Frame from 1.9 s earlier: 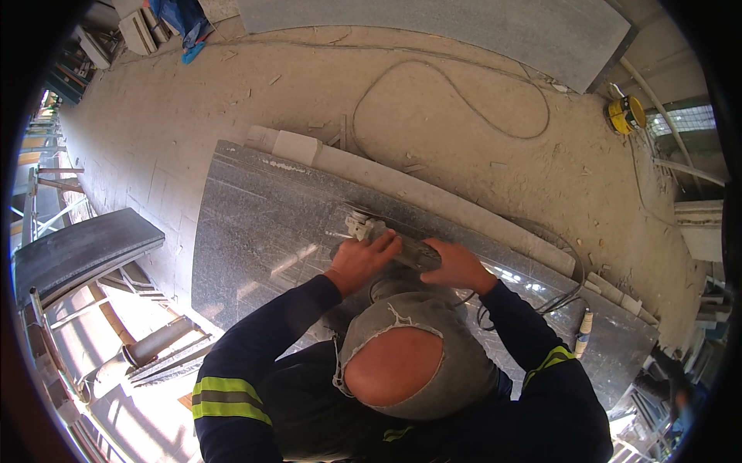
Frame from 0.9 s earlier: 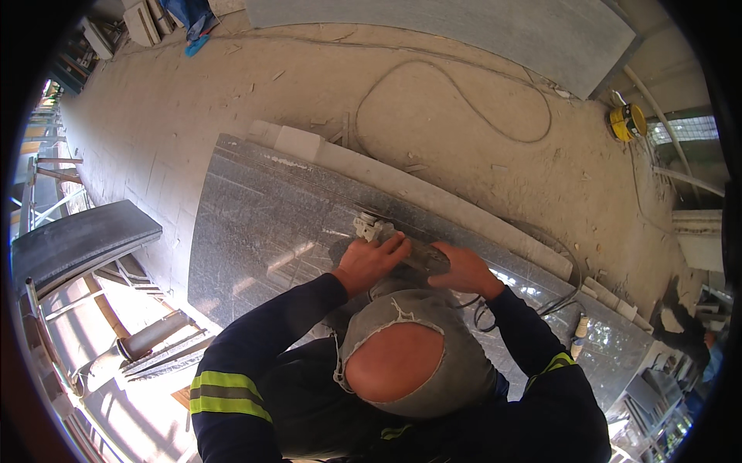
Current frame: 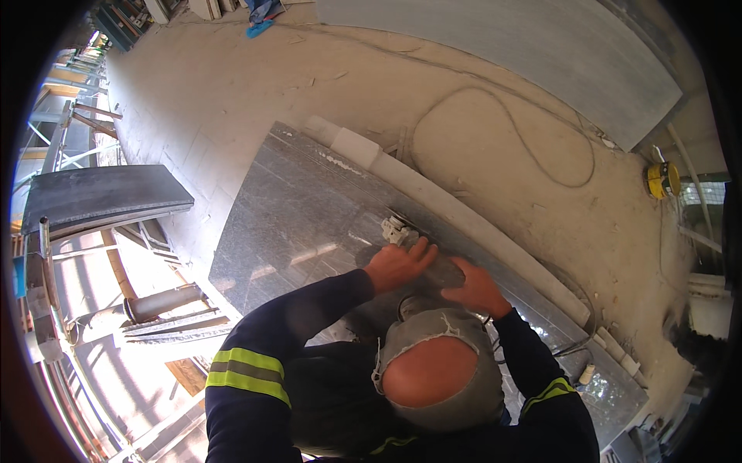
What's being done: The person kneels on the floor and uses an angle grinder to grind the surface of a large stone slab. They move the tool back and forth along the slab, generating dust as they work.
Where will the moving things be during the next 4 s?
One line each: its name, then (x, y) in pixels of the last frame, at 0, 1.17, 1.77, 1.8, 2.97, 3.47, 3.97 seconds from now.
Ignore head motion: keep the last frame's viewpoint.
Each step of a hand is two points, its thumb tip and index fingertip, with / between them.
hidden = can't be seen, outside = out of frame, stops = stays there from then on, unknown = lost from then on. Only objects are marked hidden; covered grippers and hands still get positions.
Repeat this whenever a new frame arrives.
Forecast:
grey angle grinder: (421, 251) (353, 188) (379, 225) (382, 228) (421, 330) (433, 292) (426, 267)
left hand: (410, 265)/(432, 247) (366, 199)/(385, 184) (400, 235)/(425, 222) (399, 240)/(424, 228) (425, 326)/(448, 321) (442, 303)/(465, 300) (425, 276)/(407, 264)
right hand: (445, 293)/(451, 259) (381, 243)/(389, 197) (415, 284)/(429, 237) (415, 288)/(428, 242) (500, 348)/(496, 330) (456, 338)/(462, 297) (456, 308)/(461, 275)

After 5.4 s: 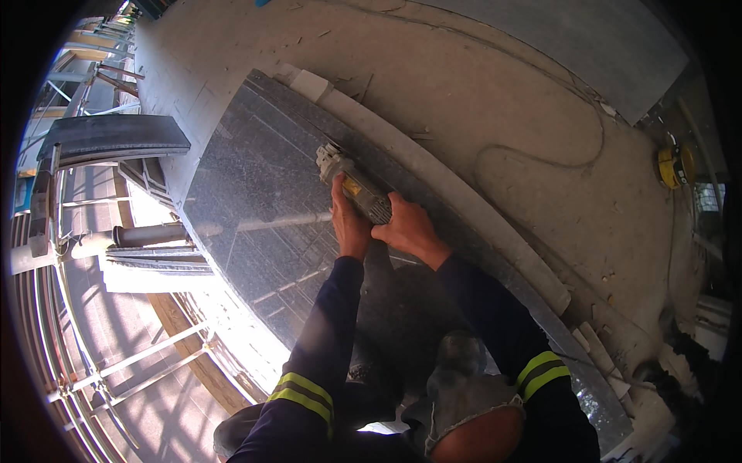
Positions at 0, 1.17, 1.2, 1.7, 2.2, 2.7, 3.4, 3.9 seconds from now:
left hand: (375, 202)/(339, 173) (371, 207)/(341, 178) (370, 206)/(341, 178) (366, 204)/(343, 174) (370, 206)/(342, 174) (358, 205)/(338, 172) (366, 209)/(341, 175) (363, 210)/(343, 176)

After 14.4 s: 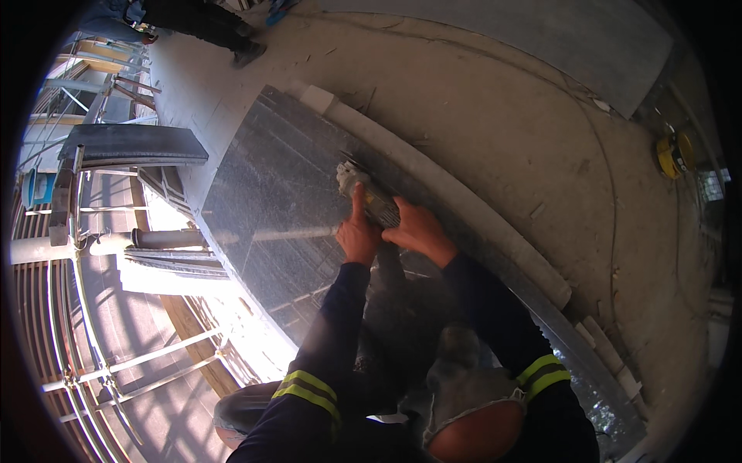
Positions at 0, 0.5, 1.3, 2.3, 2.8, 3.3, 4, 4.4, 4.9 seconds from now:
right hand: (388, 235)/(398, 198) (393, 240)/(405, 201) (400, 244)/(410, 207) (385, 232)/(397, 198) (396, 241)/(406, 205) stops

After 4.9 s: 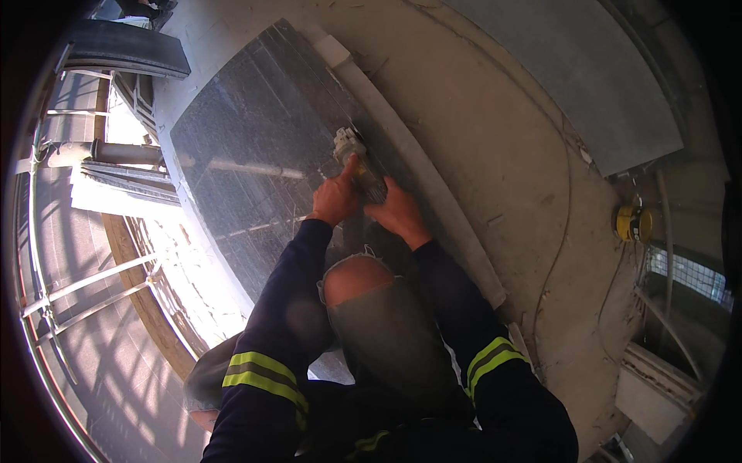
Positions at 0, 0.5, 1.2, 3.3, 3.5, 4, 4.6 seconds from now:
grey angle grinder: (359, 167) (352, 154) (355, 161) (368, 181) (369, 177) (371, 180) (362, 170)
left hand: (350, 193)/(353, 155) (347, 172)/(342, 144) (362, 170)/(345, 150) (375, 191)/(356, 168) (376, 191)/(357, 168) (378, 194)/(359, 172) (371, 183)/(351, 162)
right hand: (367, 211)/(388, 180) (360, 196)/(378, 165) (362, 204)/(382, 171) (374, 222)/(392, 188) (375, 223)/(392, 188) (378, 225)/(393, 191) (371, 215)/(386, 183)

